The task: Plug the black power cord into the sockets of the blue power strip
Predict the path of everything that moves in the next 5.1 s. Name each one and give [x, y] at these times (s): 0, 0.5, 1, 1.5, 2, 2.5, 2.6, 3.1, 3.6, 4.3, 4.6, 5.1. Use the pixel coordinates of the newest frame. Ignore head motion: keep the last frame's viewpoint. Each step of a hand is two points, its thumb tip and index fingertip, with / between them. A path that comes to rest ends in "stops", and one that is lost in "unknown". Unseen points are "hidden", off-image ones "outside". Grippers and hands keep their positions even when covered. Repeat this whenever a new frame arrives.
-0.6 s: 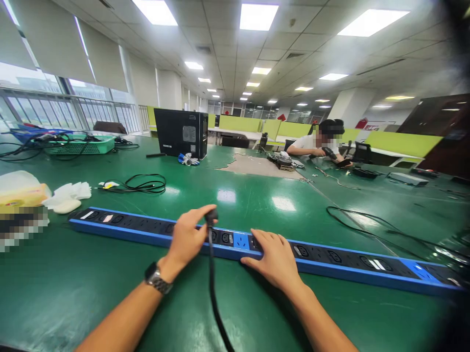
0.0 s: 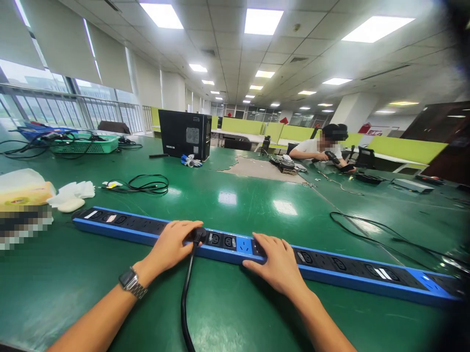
black power cord plug: [198, 236] [202, 230] [247, 243] [250, 245] [191, 231] [197, 236] [197, 236] [247, 238] [247, 243] [249, 244] [216, 224] [199, 235]
left hand: [200, 241]/[204, 224] [197, 246]/[199, 213] [201, 250]/[200, 214] [244, 249]/[255, 236] [195, 233]/[198, 224] [200, 247]/[196, 214] [197, 247]/[196, 215] [201, 249]/[196, 215] [219, 247]/[219, 225] [251, 247]/[255, 237] [222, 226]/[222, 215] [203, 243]/[207, 227]
right hand: [248, 260]/[251, 235] [200, 232]/[196, 218] [244, 246]/[241, 236] [246, 260]/[248, 237] [243, 261]/[249, 236] [211, 246]/[213, 225] [197, 246]/[200, 225] [238, 236]/[239, 233] [243, 250]/[241, 235] [247, 260]/[250, 237] [248, 260]/[251, 236] [247, 251]/[249, 232]

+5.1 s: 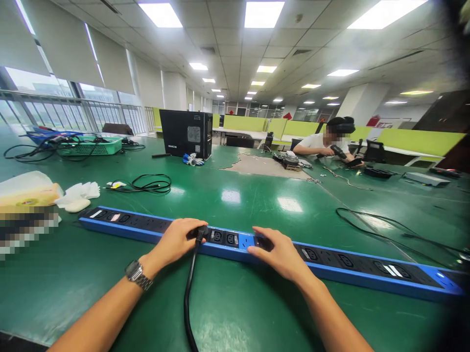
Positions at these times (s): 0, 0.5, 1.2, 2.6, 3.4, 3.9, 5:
black power cord plug: [201, 233] [206, 228] [247, 241] [201, 231] [306, 251] [309, 256] [245, 242]
left hand: [205, 241]/[208, 225] [199, 244]/[198, 211] [217, 243]/[219, 225] [199, 244]/[203, 212] [234, 242]/[235, 226] [301, 254]/[308, 244] [242, 254]/[245, 221]
right hand: [249, 249]/[251, 230] [211, 232]/[201, 218] [252, 249]/[245, 229] [203, 233]/[200, 223] [298, 253]/[292, 241] [295, 261]/[295, 238] [255, 253]/[255, 231]

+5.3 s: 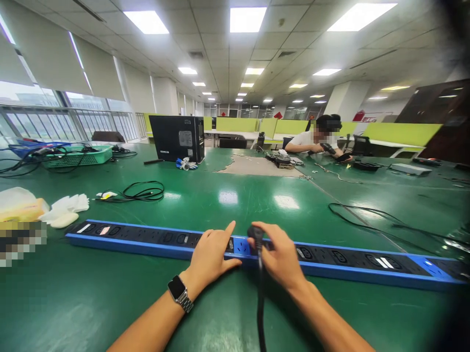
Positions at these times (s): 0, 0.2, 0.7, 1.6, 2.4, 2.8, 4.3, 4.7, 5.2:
black power cord plug: [257, 235] [296, 245] [299, 250] [201, 230] [194, 240] [250, 241] [203, 223] [194, 239] [192, 241]
left hand: [239, 259]/[237, 223] [241, 262]/[238, 223] [246, 253]/[245, 232] [208, 232]/[210, 221] [198, 255]/[198, 213] [204, 259]/[198, 215] [209, 229]/[209, 214] [199, 242]/[203, 233] [195, 254]/[193, 214]
right hand: [252, 240]/[251, 228] [287, 247]/[286, 237] [292, 253]/[288, 241] [286, 266]/[290, 240] [197, 240]/[191, 229] [246, 246]/[243, 235] [244, 262]/[249, 235] [246, 260]/[249, 236] [195, 242]/[190, 232]

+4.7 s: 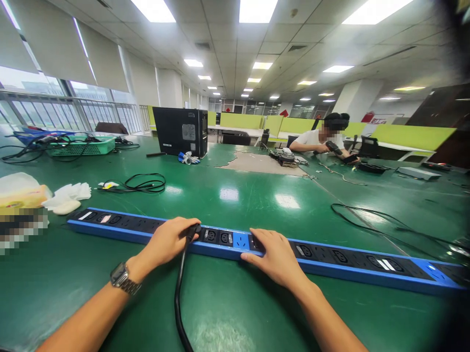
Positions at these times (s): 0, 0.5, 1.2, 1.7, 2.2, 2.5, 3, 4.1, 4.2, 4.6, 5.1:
black power cord plug: [192, 232] [191, 233] [242, 240] [261, 240] [300, 252] [298, 250] [246, 239] [194, 233] [192, 233] [250, 237] [264, 235]
left hand: [198, 234]/[202, 226] [193, 246]/[193, 207] [210, 244]/[210, 219] [269, 243]/[270, 230] [293, 249]/[294, 243] [265, 262]/[259, 228] [229, 255]/[228, 225] [199, 241]/[202, 221] [193, 247]/[196, 211] [203, 249]/[199, 211] [258, 240]/[269, 229]
right hand: [244, 254]/[248, 231] [194, 234]/[189, 224] [242, 250]/[240, 226] [300, 227]/[296, 228] [298, 230]/[293, 231] [296, 255]/[284, 238] [239, 241]/[238, 229] [204, 246]/[209, 223] [193, 242]/[191, 223] [244, 240]/[242, 230] [284, 256]/[289, 235]

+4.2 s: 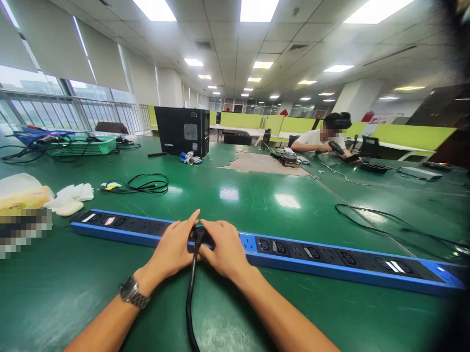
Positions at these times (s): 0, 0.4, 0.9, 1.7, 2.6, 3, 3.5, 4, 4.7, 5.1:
black power cord plug: [199, 235] [258, 239] [273, 237] [315, 246] [254, 240] [194, 231] [204, 230] [249, 241] [302, 248] [307, 250]
left hand: [200, 248]/[203, 212] [210, 250]/[205, 212] [267, 241]/[277, 231] [279, 263]/[274, 228] [250, 240]/[262, 231] [199, 232]/[200, 224] [204, 251]/[200, 214] [214, 248]/[212, 222] [299, 251]/[301, 241] [302, 269]/[297, 237]
right hand: [200, 243]/[198, 224] [252, 241]/[249, 231] [292, 257]/[296, 236] [305, 247]/[302, 232] [251, 261]/[250, 231] [247, 256]/[248, 233] [209, 234]/[202, 223] [252, 247]/[243, 235] [315, 233]/[309, 231] [306, 256]/[299, 235]

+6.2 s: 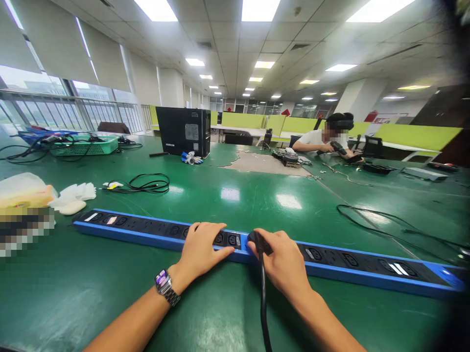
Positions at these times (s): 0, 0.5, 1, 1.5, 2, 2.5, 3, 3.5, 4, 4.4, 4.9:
black power cord plug: [258, 241] [253, 242] [201, 231] [200, 235] [249, 239] [251, 243] [285, 243] [307, 251] [259, 238] [256, 241] [222, 225]
left hand: [231, 246]/[227, 227] [250, 247]/[261, 234] [206, 235]/[206, 227] [201, 249]/[204, 216] [204, 249]/[202, 213] [237, 252]/[241, 225] [281, 245]/[290, 235] [302, 267]/[299, 237] [246, 255]/[244, 229] [247, 248]/[254, 227] [217, 231]/[224, 218]
right hand: [252, 242]/[251, 235] [246, 262]/[252, 229] [244, 254]/[250, 233] [203, 243]/[200, 224] [249, 242]/[246, 233] [262, 254]/[260, 225] [322, 238]/[318, 236] [302, 258]/[296, 238] [252, 241]/[251, 230] [251, 244]/[248, 230] [264, 255]/[258, 232]

